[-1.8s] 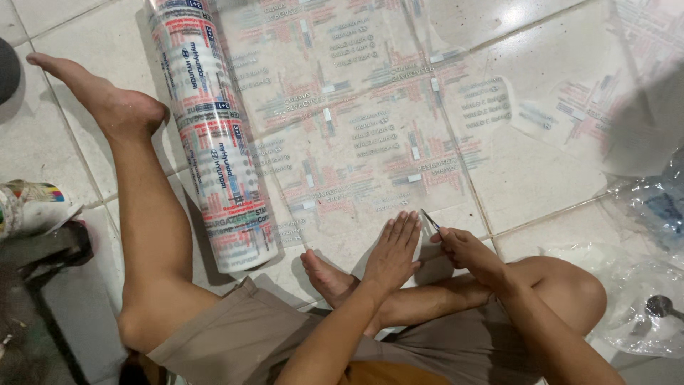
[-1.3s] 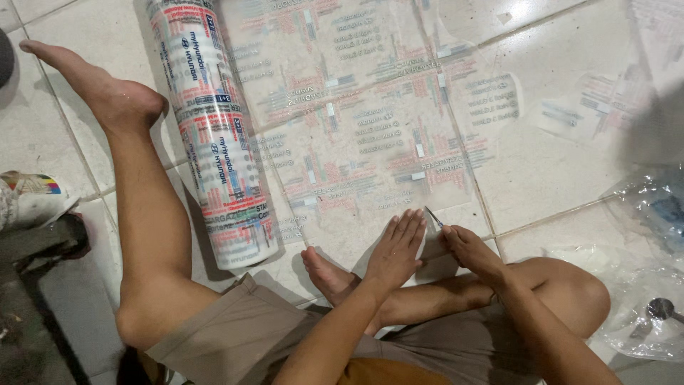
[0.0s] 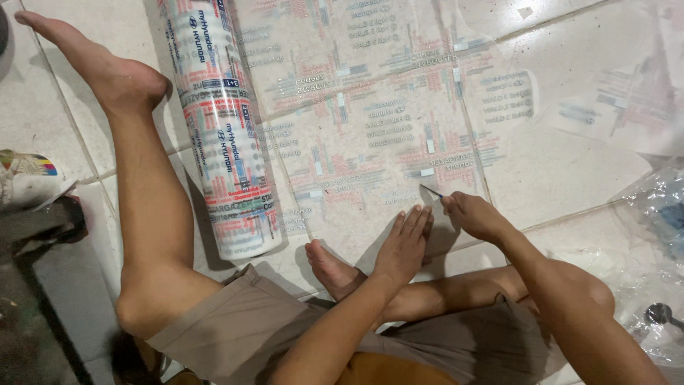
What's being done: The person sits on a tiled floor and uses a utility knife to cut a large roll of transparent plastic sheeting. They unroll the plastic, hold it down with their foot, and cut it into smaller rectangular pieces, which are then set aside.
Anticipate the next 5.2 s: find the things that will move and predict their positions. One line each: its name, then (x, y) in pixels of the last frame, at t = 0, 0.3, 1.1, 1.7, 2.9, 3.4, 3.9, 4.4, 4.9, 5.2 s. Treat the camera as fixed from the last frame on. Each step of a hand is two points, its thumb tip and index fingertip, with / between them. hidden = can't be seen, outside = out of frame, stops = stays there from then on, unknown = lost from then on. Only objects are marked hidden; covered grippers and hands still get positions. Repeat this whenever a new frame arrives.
small blue-handled snips: (435, 194) (426, 188) (405, 181) (397, 166) (355, 132) (364, 122) (373, 116) (386, 110) (385, 97) (386, 96)
printed transparent plastic sheet: (455, 102) (458, 98) (459, 102) (465, 102) (458, 101) (441, 95) stops
left hand: (421, 251)/(428, 221) (419, 250)/(428, 220) (432, 258)/(429, 221) (430, 260)/(433, 220) (384, 221)/(385, 185) outside/(24, 31) outside/(28, 32) outside/(24, 25) outside/(26, 25) outside/(28, 20)
right hand: (442, 195)/(450, 212) (438, 191)/(448, 201) (415, 182)/(410, 205) (405, 167)/(406, 189) (362, 136)/(347, 148) (369, 127)/(353, 128) (377, 119)/(365, 122) (394, 111)/(380, 125) (394, 101)/(385, 120) (394, 100)/(383, 120)

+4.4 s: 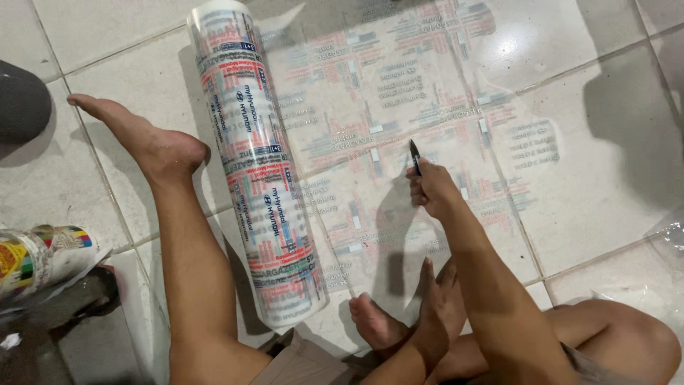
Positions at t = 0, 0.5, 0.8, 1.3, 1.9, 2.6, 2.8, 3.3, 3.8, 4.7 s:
small blue-handled snips: (416, 158) (415, 147) (415, 145) (408, 124) (379, 108) (371, 86) (373, 81) (381, 75) (397, 67) (387, 38)
printed transparent plastic sheet: (477, 144) (476, 143) (475, 143) (472, 137) (467, 139) (463, 141) (463, 141) (466, 143) (469, 139) (460, 134)
left hand: (84, 93)/(88, 111) (116, 85)/(87, 109) (110, 71)/(91, 105) (71, 84)/(91, 109) (66, 82)/(94, 106) (73, 76)/(95, 107) (78, 72)/(96, 109) (74, 77)/(97, 106) (76, 72)/(99, 103) (90, 55)/(111, 92)
right hand: (423, 159)/(412, 173) (424, 150)/(416, 168) (423, 149)/(414, 168) (418, 130)/(426, 145) (387, 109)/(379, 130) (376, 93)/(360, 95) (377, 87)/(362, 86) (386, 80)/(372, 80) (404, 71)/(394, 82) (398, 39)/(403, 62)

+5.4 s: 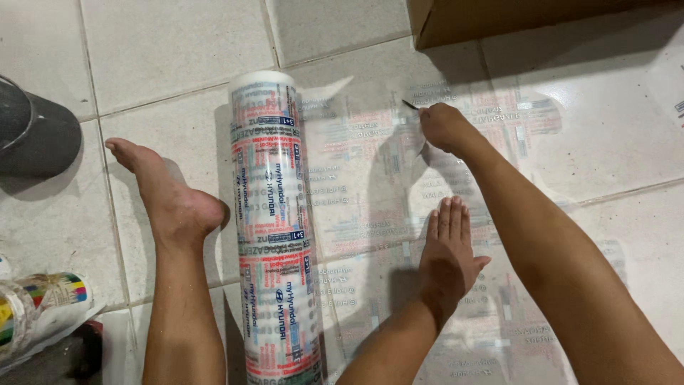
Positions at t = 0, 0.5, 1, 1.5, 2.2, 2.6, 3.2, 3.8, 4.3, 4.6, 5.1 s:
small blue-handled snips: (414, 107) (405, 72) (671, 266) outside (483, 319) (460, 299) (443, 316) (520, 286) (559, 284) (563, 288) (592, 288)
roll of printed plastic sheeting: (275, 237) (275, 237) (275, 237) (268, 251) (269, 241) (263, 237) (239, 270) (236, 288) (254, 287) (253, 290) (261, 298)
printed transparent plastic sheet: (502, 230) (511, 228) (495, 242) (588, 276) outside stops
printed transparent plastic sheet: hidden hidden (367, 236) (406, 266) (392, 271) (381, 249) (379, 252) (426, 256) (459, 253) (471, 257) (475, 234)
left hand: (103, 149)/(119, 163) (103, 144)/(118, 164) (99, 171)/(131, 181) (101, 204)/(135, 196) (65, 227)/(89, 216) (65, 198)/(86, 199) outside/(77, 234) outside/(66, 229) outside/(71, 227) (8, 287)/(91, 221) (31, 276)/(122, 221)
right hand: (422, 108)/(428, 134) (419, 85)/(414, 101) (648, 267)/(637, 262) (676, 282)/(683, 286) (474, 329)/(474, 312) (449, 319)/(453, 310) (436, 339)/(440, 334) (504, 303)/(510, 310) (543, 298)/(558, 316) (550, 300)/(566, 316) (578, 303)/(592, 309)

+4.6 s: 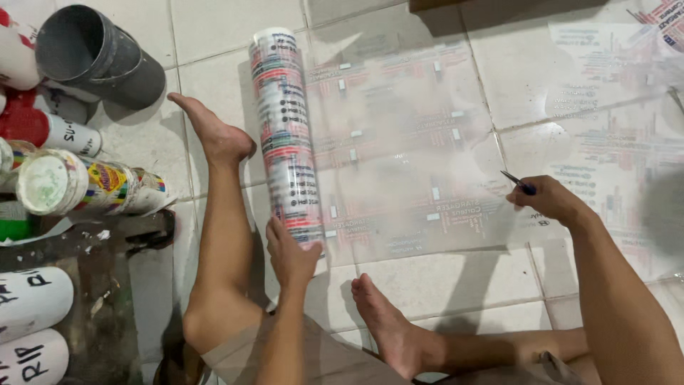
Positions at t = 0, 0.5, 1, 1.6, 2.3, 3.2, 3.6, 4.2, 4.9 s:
small blue-handled snips: (520, 184) (549, 192) (485, 280) (471, 284) (472, 270) (466, 256) (464, 242) (451, 234) (432, 216)
printed transparent plastic sheet: (444, 150) (451, 142) (462, 152) (460, 153) (469, 156) (468, 154) stops
left hand: (166, 96)/(188, 102) (179, 88)/(206, 104) (189, 88)/(203, 96) (184, 93)/(197, 97) (190, 91)/(199, 103) (186, 91)/(203, 95) (186, 92)/(198, 86) (185, 92)/(202, 94) (178, 97)/(184, 98)
right hand: (511, 195)/(523, 205) (538, 204)/(551, 210) (488, 283)/(473, 290) (476, 283)/(459, 293) (477, 269)/(467, 286) (473, 262)/(466, 280) (473, 246)/(472, 267) (462, 240)/(473, 248) (438, 217)/(439, 239)

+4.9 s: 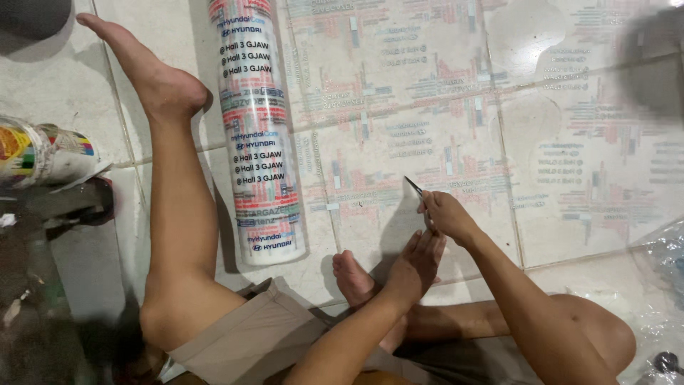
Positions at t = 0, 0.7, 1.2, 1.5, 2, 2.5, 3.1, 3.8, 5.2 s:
small blue-handled snips: (417, 189) (385, 161) (377, 142) (379, 137) (396, 128) (403, 128) (394, 88) (370, 51) (378, 39)
printed transparent plastic sheet: (460, 115) (453, 111) (451, 110) (451, 111) (454, 108) (457, 108) (454, 109) (448, 118) (449, 96)
left hand: (80, 30)/(95, 31) (62, 20)/(102, 28) (57, 14)/(99, 35) (59, 13)/(99, 37) (69, 4)/(100, 34) outside/(100, 37) outside/(125, 33) (79, 12)/(125, 44) outside/(104, 30)
right hand: (424, 191)/(423, 215) (392, 164)/(382, 185) (382, 149)/(366, 156) (383, 142)/(369, 141) (402, 135)/(387, 138) (412, 130)/(397, 145) (402, 95)/(407, 115) (378, 59)/(359, 67) (379, 45)/(368, 42)

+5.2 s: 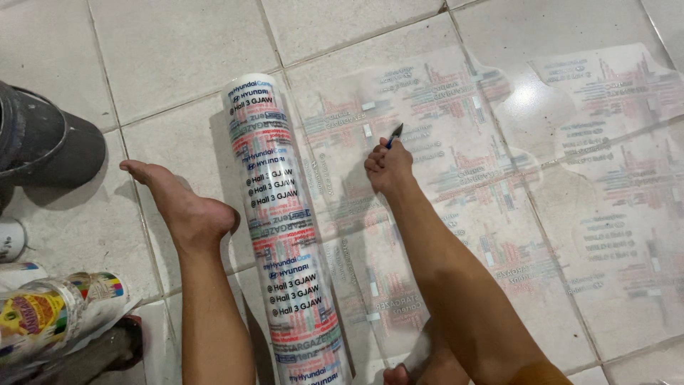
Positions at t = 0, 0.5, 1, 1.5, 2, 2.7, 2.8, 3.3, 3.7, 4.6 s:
small blue-handled snips: (393, 137) (410, 116) (402, 101) (385, 103) (386, 103) (383, 103) (383, 102) (376, 100) (371, 92) (608, 234)
printed transparent plastic sheet: (486, 198) (485, 198) (474, 190) (473, 194) (471, 192) (476, 187) (478, 184) (482, 178) (477, 171) (489, 212)
left hand: (162, 151)/(142, 186) (123, 168)/(145, 183) (126, 161)/(157, 178) (123, 161)/(156, 177) (121, 159)/(159, 173) (132, 147)/(176, 173) (134, 145)/(175, 171) (152, 141)/(181, 164) (147, 141)/(166, 166) (161, 159)/(190, 174)
right hand: (395, 140)/(384, 141) (417, 117)/(409, 140) (412, 103)/(427, 120) (394, 105)/(410, 112) (394, 109)/(412, 117) (395, 111)/(409, 116) (397, 109)/(411, 113) (399, 121)/(394, 124) (385, 115)/(382, 113) (578, 236)/(588, 240)

